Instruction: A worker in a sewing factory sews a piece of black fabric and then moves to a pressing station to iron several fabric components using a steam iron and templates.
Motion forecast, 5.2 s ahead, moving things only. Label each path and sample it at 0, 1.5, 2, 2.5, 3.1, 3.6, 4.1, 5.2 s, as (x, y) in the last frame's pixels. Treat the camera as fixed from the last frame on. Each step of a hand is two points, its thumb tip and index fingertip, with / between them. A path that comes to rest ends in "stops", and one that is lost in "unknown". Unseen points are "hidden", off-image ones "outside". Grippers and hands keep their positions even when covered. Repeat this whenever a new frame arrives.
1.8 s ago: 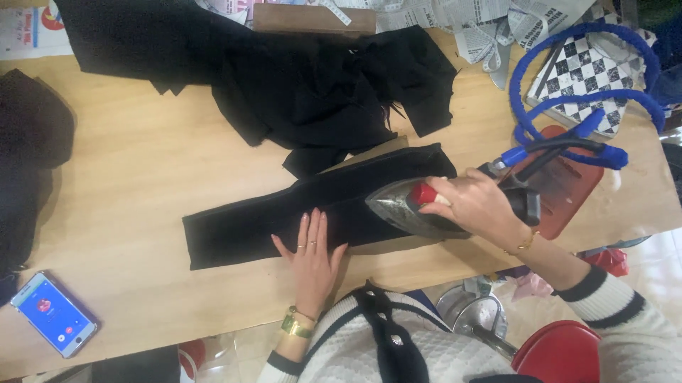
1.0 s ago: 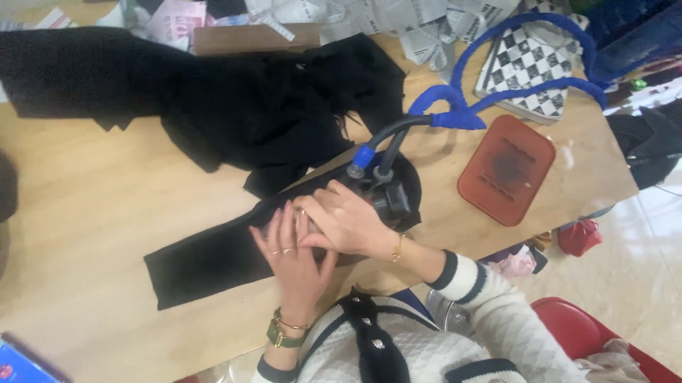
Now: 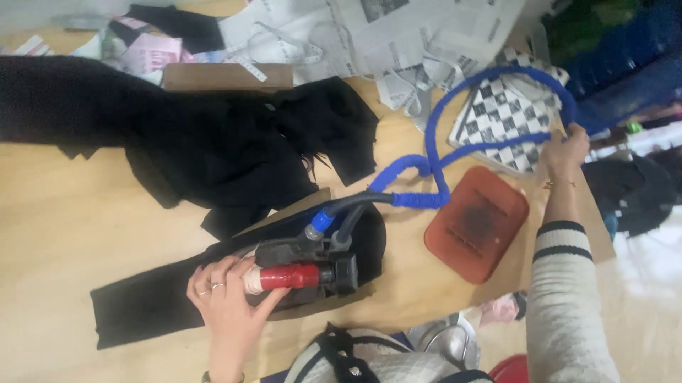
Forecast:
steam iron with red handle: (293, 272) (272, 286) (268, 294) (266, 303) (243, 290) (256, 294) (281, 289) (286, 288)
clear triangle ruler: hidden hidden hidden (210, 93) (35, 109) stops
black and white checkered notebook: (509, 113) (509, 113) (509, 113) (509, 113) (509, 113) (509, 113) (509, 116) (531, 110)
blue wrapped steam hose: (496, 144) hidden (479, 173) stops
left hand: (281, 278)/(250, 262) (285, 297)/(261, 275) (284, 306)/(262, 284) (282, 311)/(261, 292) (273, 296)/(261, 293) (275, 306)/(252, 286) (299, 295)/(261, 284) (305, 292)/(265, 286)

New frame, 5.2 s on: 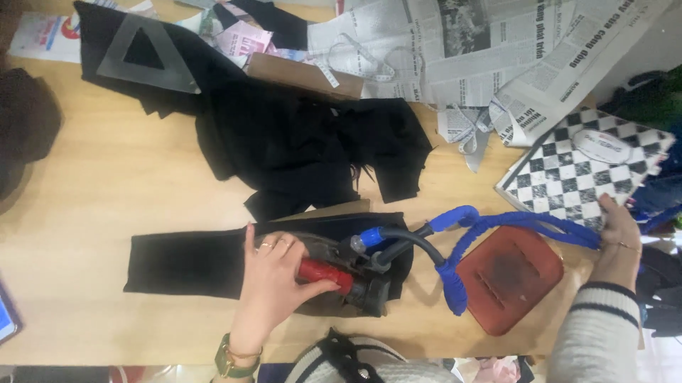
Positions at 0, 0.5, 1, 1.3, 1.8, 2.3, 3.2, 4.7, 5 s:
steam iron with red handle: (320, 272) (304, 283) (297, 285) (294, 280) (263, 267) (298, 283) (306, 286) stops
black and white checkered notebook: (586, 172) (495, 151) (334, 113) (126, 115) (98, 126) stops
orange iron rest pad: (508, 279) (508, 279) (508, 279) (508, 279) (508, 279) (508, 279) (508, 279) (498, 288) (503, 282)
left hand: (338, 281)/(301, 265) (326, 293)/(304, 250) (312, 298)/(303, 271) (313, 291)/(299, 270) (303, 288)/(293, 267) (311, 297)/(299, 272) (311, 296)/(307, 271) stops

